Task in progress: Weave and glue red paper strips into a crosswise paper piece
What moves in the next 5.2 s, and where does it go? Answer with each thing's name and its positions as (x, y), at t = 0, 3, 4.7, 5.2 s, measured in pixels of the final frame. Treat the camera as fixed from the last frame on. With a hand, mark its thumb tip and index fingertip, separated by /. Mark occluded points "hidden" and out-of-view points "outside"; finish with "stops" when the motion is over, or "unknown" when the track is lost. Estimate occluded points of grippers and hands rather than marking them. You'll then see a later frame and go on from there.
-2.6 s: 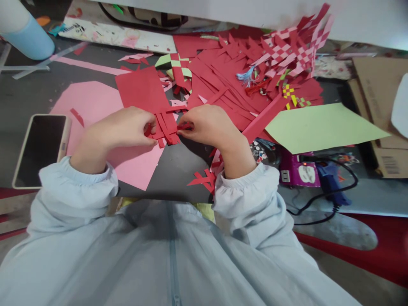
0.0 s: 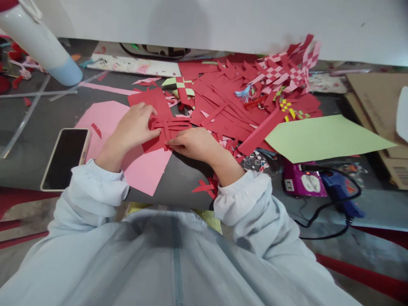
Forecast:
woven red paper piece: (164, 133) (167, 125) stops
left hand: (157, 130)/(155, 120) (181, 126)/(173, 127) (172, 123)/(168, 126) (171, 124)/(164, 128)
right hand: (172, 145)/(169, 146) (184, 122)/(193, 98) (193, 108)/(198, 112) (194, 112)/(201, 116)

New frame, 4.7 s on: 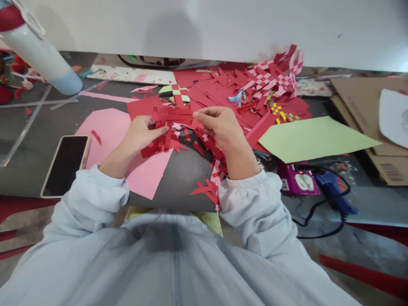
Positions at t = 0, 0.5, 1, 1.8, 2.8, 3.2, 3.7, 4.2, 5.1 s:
red paper strip: hidden hidden hidden (192, 125) (191, 120) (189, 117) (192, 120) (192, 120) (185, 113)
left hand: (170, 128)/(166, 131) (169, 129)/(162, 133) (170, 128)/(164, 130) (172, 129)/(170, 129) (177, 131)/(168, 138) (178, 132)/(171, 139) (179, 134)/(165, 143) (176, 129)/(170, 136) (172, 128)/(161, 140)
right hand: (189, 114)/(194, 118) (190, 118)/(197, 121) (188, 123)/(191, 123) (185, 120)/(192, 125) (185, 116)/(205, 124) (181, 117)/(200, 127) (175, 120)/(192, 128) (175, 122)/(184, 129) (192, 119)/(193, 113)

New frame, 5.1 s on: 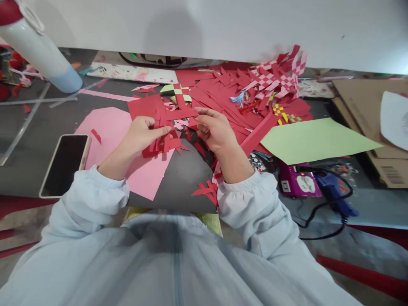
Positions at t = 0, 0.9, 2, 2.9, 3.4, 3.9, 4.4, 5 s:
woven red paper piece: (163, 133) (164, 148) (165, 152) (163, 149) (165, 141) stops
red paper strip: (187, 113) (196, 114) (196, 115) (196, 114) (215, 116) (217, 113) hidden hidden
left hand: (174, 128)/(162, 140) (163, 133)/(151, 148) (168, 167)/(148, 176) (164, 148)/(159, 143) (166, 136)/(159, 136) (161, 124)/(163, 123) (165, 126)/(168, 129) (166, 129)/(170, 132)
right hand: (194, 119)/(195, 112) (198, 113)/(201, 110) (195, 114)/(200, 111) (199, 112)/(203, 110) (220, 99)/(224, 98) (227, 113)/(223, 107) (216, 116)/(220, 110) (215, 112)/(215, 112)

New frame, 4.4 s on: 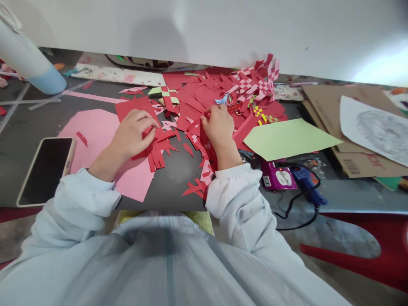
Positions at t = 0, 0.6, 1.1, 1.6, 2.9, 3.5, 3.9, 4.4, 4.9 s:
red paper strip: hidden (202, 121) (197, 118) (171, 137) (167, 136) (175, 123) (175, 114) (175, 114) (174, 117)
left hand: (154, 128)/(157, 131) (155, 131)/(159, 134) (150, 125)/(156, 125) (153, 131)/(155, 133) (158, 136)/(153, 137) (150, 138)/(145, 136) (154, 146)/(149, 142) (156, 142)/(149, 144) (157, 140)/(148, 143)
right hand: (203, 118)/(206, 113) (202, 115)/(202, 114) (192, 106)/(189, 103) (170, 144)/(166, 136) (162, 132)/(168, 136) (173, 124)/(176, 130) (177, 124)/(178, 121) (176, 125)/(178, 121) (172, 132)/(175, 123)

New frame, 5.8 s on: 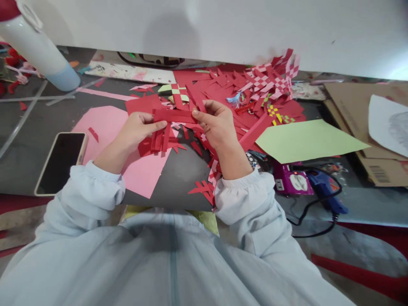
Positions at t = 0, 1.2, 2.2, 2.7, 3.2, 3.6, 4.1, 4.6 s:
woven red paper piece: (162, 129) (162, 129) (167, 143) (165, 141) (165, 142) (164, 142) (169, 145) (169, 145)
red paper strip: (196, 101) (200, 99) (185, 121) (182, 122) (183, 122) (190, 113) (192, 114) (183, 119)
left hand: (169, 122)/(165, 128) (174, 125)/(171, 127) (161, 163)/(150, 171) (158, 130)/(159, 131) unknown
right hand: (189, 113)/(196, 108) (192, 111)/(198, 106) (183, 132)/(184, 125) (181, 135)/(182, 125) (181, 136)/(185, 126) (186, 125)/(188, 117) (188, 122)/(189, 117) (183, 115)/(184, 124)

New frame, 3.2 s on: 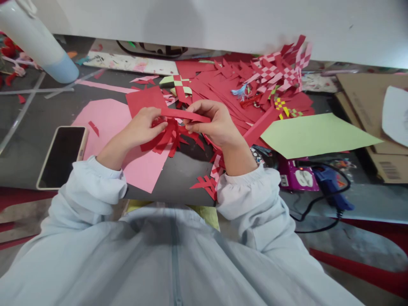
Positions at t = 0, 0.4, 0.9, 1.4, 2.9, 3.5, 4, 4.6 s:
woven red paper piece: (166, 136) (166, 136) (171, 139) (171, 139) (171, 139) (171, 139) (178, 141) (178, 141)
red paper strip: (185, 115) (192, 106) (194, 106) (185, 112) (185, 166) (183, 168) (186, 166) (186, 166)
right hand: (183, 129)/(187, 119) (188, 119)/(190, 109) (190, 116)/(191, 110) (185, 107)/(187, 117) (188, 164)/(190, 167) (188, 171)/(185, 170) (190, 167)/(188, 167) (190, 167)/(188, 166)

